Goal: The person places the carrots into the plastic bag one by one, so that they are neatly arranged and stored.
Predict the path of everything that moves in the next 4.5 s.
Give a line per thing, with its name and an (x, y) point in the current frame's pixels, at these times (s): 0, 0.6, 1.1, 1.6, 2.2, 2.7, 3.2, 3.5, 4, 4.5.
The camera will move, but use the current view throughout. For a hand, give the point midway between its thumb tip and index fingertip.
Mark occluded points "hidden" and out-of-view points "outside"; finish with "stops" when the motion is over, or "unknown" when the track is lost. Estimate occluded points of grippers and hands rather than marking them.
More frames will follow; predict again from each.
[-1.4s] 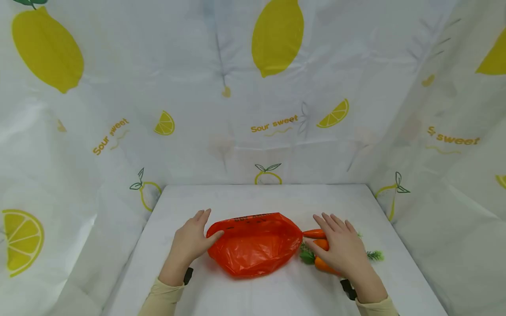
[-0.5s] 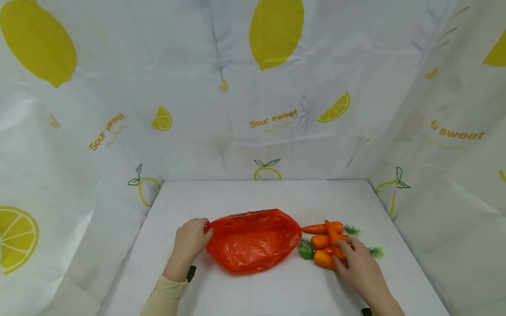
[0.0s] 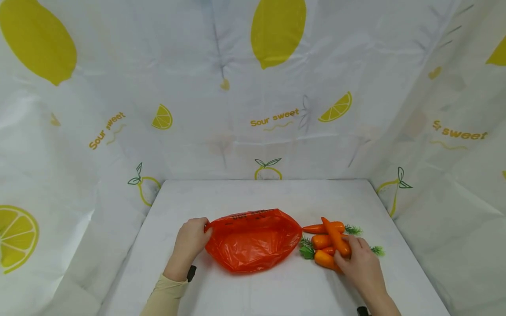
orange carrot with feathery leaves: (337, 238) (292, 227) (254, 239) (244, 243) (243, 248) stops
right hand: (346, 247) (304, 237) (267, 246) (256, 249) (254, 252) (258, 241) (296, 224) (315, 228) (323, 249) (326, 262)

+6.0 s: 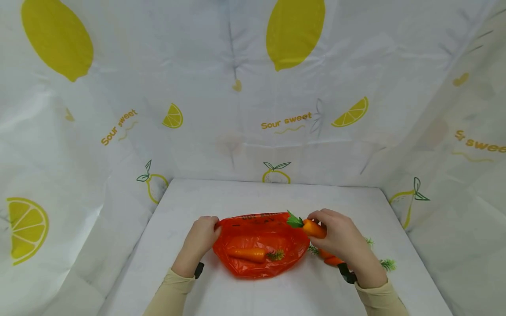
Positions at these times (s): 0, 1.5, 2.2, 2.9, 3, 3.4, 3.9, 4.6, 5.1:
orange carrot with broad leaves: (315, 229) (253, 238) (256, 241) (265, 246) stops
orange carrot with feathery leaves: (334, 261) (334, 261) (334, 261) (334, 261) (334, 261) (334, 261) (334, 261) (353, 260) (357, 256)
right hand: (314, 232) (256, 242) (258, 244) (275, 229) (282, 227) (321, 230) (349, 253) (354, 265) (359, 258)

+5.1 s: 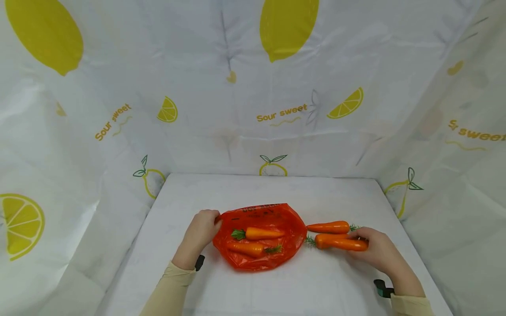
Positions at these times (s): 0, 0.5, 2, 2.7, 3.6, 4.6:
orange carrot with feathery leaves: (349, 244) (321, 226) (250, 226) (248, 222) (254, 222) (254, 222)
right hand: (354, 248) (325, 228) (255, 230) (255, 226) (260, 221) (326, 214)

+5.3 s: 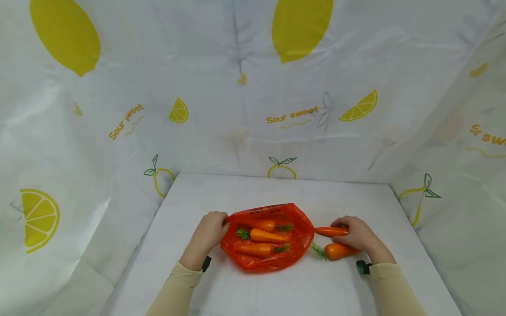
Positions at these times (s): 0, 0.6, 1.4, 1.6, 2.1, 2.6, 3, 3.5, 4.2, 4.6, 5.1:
orange carrot with feathery leaves: (334, 231) (338, 225) (318, 204) (304, 207) (269, 221) (257, 231) (255, 233) (256, 233) (264, 240) stops
right hand: (339, 234) (343, 230) (323, 208) (309, 211) (276, 224) (264, 234) (263, 235) (263, 234) (265, 232) (289, 221) (324, 224)

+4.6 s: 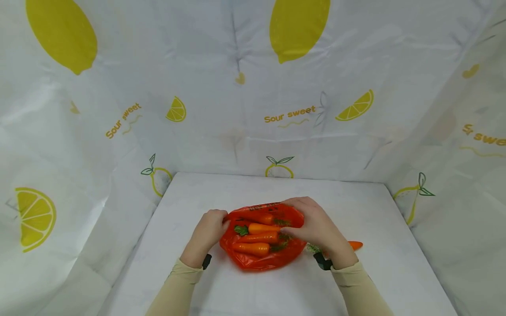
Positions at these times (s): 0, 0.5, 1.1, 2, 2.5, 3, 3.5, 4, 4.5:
orange carrot with feathery leaves: (354, 246) (354, 246) (354, 246) (338, 249) (345, 229) (324, 209) (287, 203) (263, 216) (259, 222)
right hand: (287, 219) (321, 222) (327, 239) (329, 253) (338, 233) (314, 214) (279, 215) (259, 225) (258, 231)

